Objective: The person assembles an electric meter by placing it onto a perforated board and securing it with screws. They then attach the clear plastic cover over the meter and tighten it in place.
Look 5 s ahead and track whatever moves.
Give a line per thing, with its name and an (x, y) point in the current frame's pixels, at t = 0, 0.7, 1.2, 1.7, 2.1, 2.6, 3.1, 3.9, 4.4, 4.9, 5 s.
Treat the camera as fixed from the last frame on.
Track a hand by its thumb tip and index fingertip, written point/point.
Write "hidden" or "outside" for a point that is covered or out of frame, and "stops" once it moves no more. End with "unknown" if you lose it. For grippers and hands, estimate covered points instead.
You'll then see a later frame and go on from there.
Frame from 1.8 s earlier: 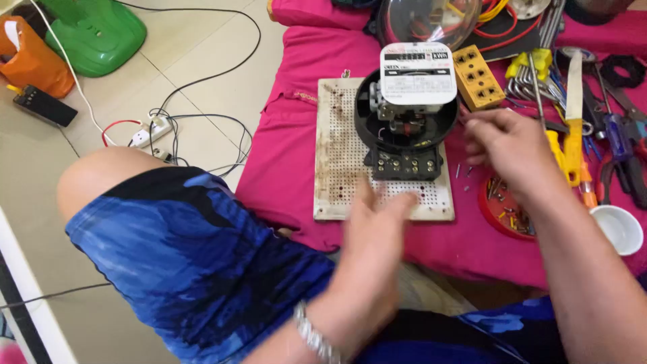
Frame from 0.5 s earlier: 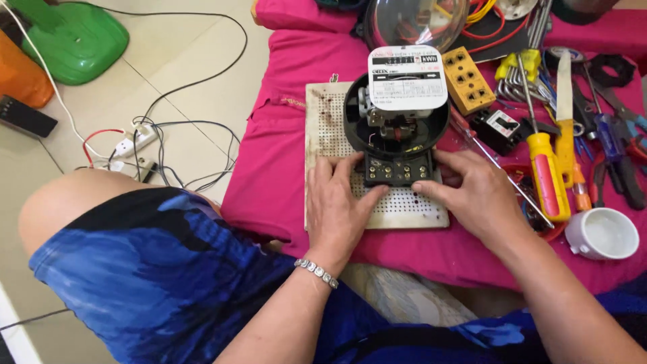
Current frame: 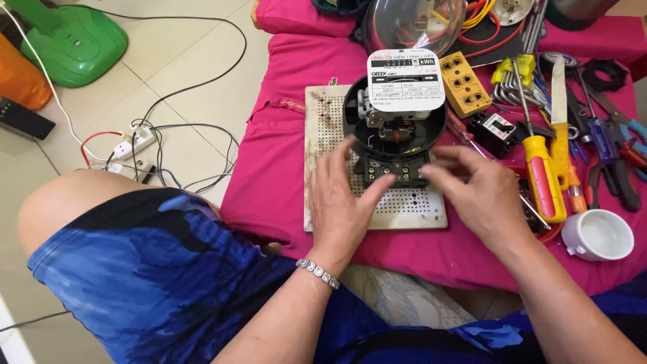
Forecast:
black electric meter with white faceplate: (396, 116) (394, 122) (407, 118) (383, 132) (366, 144) (388, 143) (395, 144) (406, 143) (393, 137) (405, 138) (405, 137)
off-white perforated board: (373, 159) (373, 159) (375, 160) (360, 172) (364, 173) (361, 164) (362, 162) (367, 163) (368, 165) (385, 184) (387, 184)
left hand: (394, 175)/(351, 137) (358, 123)/(340, 117) (312, 87)/(299, 66) (316, 87)/(313, 75) (314, 87)/(318, 73) (310, 78)/(316, 68) (318, 81)/(325, 62) (318, 78)/(322, 60) (322, 85)/(328, 70) (318, 80)/(327, 62) (326, 93)/(337, 77)
right hand: (425, 175)/(434, 152) (436, 127)/(437, 140) (451, 123)/(453, 119) (433, 130)/(440, 122) (411, 129)/(415, 112) (434, 145)/(440, 134) (438, 144)/(444, 141) (453, 148)/(458, 152) (451, 136)/(454, 145) (449, 122)/(465, 139) (445, 123)/(460, 138)

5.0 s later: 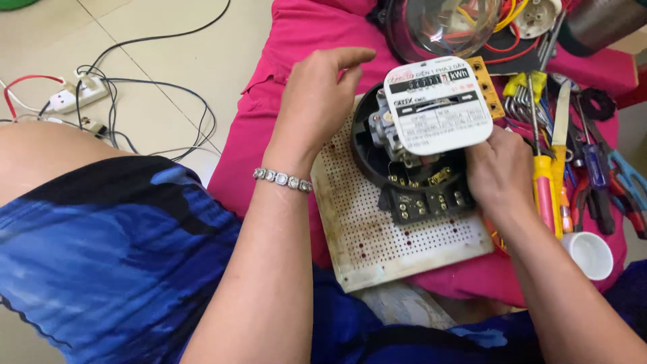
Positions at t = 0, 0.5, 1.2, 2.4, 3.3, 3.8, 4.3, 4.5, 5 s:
black electric meter with white faceplate: (423, 133) (424, 135) (412, 134) (447, 132) (534, 117) (585, 108) (531, 111) (512, 112) (469, 115)
off-white perforated board: (392, 180) (381, 183) (373, 182) (399, 167) (547, 132) (509, 122) (502, 120) (529, 132) (402, 145)
left hand: (357, 71)/(371, 53) (371, 119)/(385, 83) (357, 103)/(368, 70) (317, 71)/(334, 82) (324, 92)/(324, 79) (327, 95)/(325, 84) (320, 90)/(323, 83) (323, 92)/(323, 84) (287, 53)/(303, 62)
right hand: (468, 127)/(473, 143) (465, 137)/(453, 155) (448, 150)/(447, 157) (504, 133)/(492, 143) (504, 161)/(491, 169) (497, 144)/(482, 154) (483, 140)/(470, 148) (497, 140)/(482, 147) (499, 135)/(496, 152)

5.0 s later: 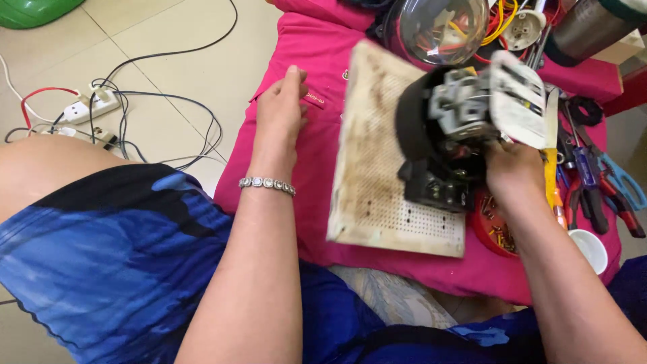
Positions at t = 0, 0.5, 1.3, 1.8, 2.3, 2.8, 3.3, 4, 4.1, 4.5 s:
black electric meter with white faceplate: (465, 126) (423, 139) (423, 130) (423, 130) (428, 132) (428, 129) (407, 136) (407, 135) stops
off-white perforated board: (402, 157) (387, 176) (387, 169) (390, 169) (393, 172) (395, 168) (391, 176) stops
left hand: (294, 70)/(308, 79) (329, 126)/(325, 105) (355, 154)/(316, 103) (350, 164)/(331, 133) (389, 210)/(381, 190) (396, 208)/(383, 176) (360, 150)/(351, 123) stops
right hand: (495, 146)/(493, 162) (465, 144)/(461, 161) (464, 177)/(459, 175) (451, 211)/(457, 199) (445, 212)/(451, 187) (440, 209)/(448, 177) (456, 150)/(454, 148) (448, 153)/(444, 161) (450, 155)/(445, 162) (448, 151)/(440, 151)

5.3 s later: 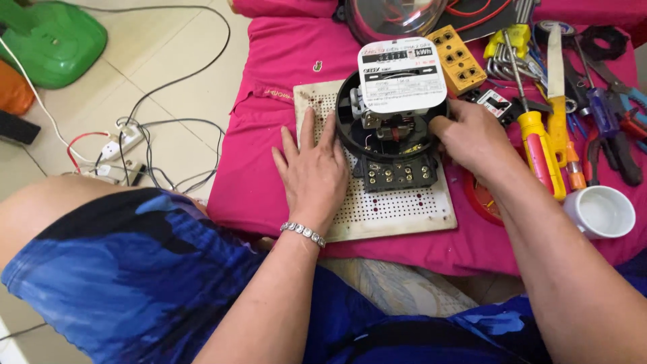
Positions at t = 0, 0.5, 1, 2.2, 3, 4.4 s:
black electric meter with white faceplate: (394, 111) (395, 113) (400, 112) (404, 104) (410, 112) (413, 110)
off-white perforated board: (371, 162) (372, 162) (374, 160) (367, 147) (379, 161) (382, 161)
left hand: (337, 143)/(333, 112) (338, 143)/(334, 113) (338, 144)/(336, 114) (338, 108)/(269, 87) (347, 115)/(284, 99) (349, 116)/(288, 99)
right hand: (437, 125)/(435, 132) (441, 124)/(437, 132) (443, 125)/(443, 134) (453, 103)/(455, 102) (450, 110)/(459, 114) (457, 112)/(466, 115)

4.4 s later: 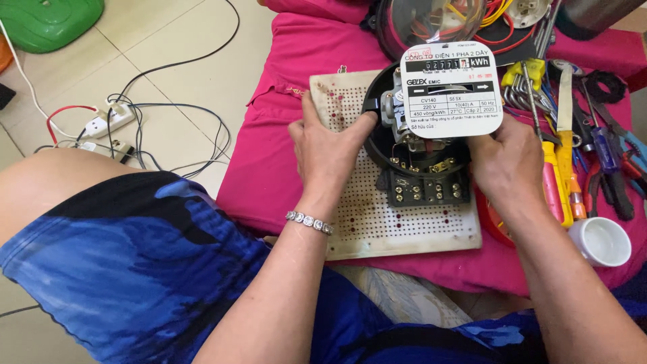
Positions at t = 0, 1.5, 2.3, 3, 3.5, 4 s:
black electric meter with white faceplate: (432, 119) (391, 112) (398, 133) (405, 142) (412, 134) (447, 116)
off-white perforated board: (395, 167) (391, 167) (380, 172) (376, 180) (382, 178) (401, 169)
left hand: (373, 118)/(306, 93) (338, 111)/(317, 84) (349, 121)/(298, 96) (360, 129)/(301, 102) (363, 123)/(298, 101) (324, 76)/(323, 77)
right hand: (475, 127)/(479, 131) (474, 138)/(452, 98) (441, 144)/(439, 116) (446, 149)/(439, 153) (453, 134)/(448, 145) (487, 111)/(479, 121)

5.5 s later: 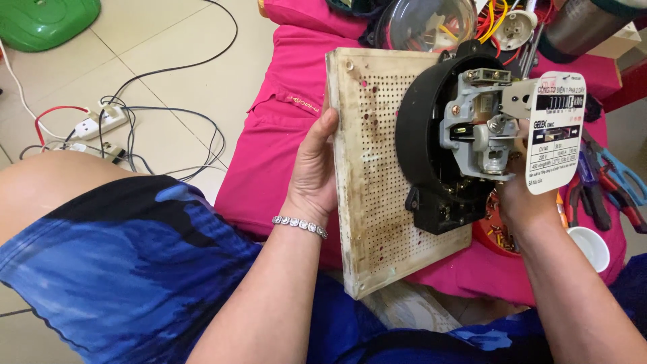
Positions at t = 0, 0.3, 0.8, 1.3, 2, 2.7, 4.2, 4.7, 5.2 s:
black electric meter with white faceplate: (475, 133) (474, 134) (472, 134) (466, 134) (460, 142) (457, 142) (464, 150) (462, 147) (459, 147)
off-white perforated board: (401, 168) (401, 167) (401, 167) (399, 167) (408, 176) stops
left hand: (336, 121)/(336, 89) (335, 119)/(338, 92) (335, 118)/(337, 90) (330, 114)/(342, 96) (334, 124)/(337, 101) (325, 126)/(335, 101) (346, 115)/(330, 94) stops
right hand: (510, 139)/(498, 126) (509, 138)/(500, 124) (509, 136)/(506, 119) (512, 156)/(506, 121) (508, 144)/(514, 130) (511, 138)/(507, 130) (481, 172)/(481, 171) (484, 185)/(483, 185) (483, 191)/(482, 193)

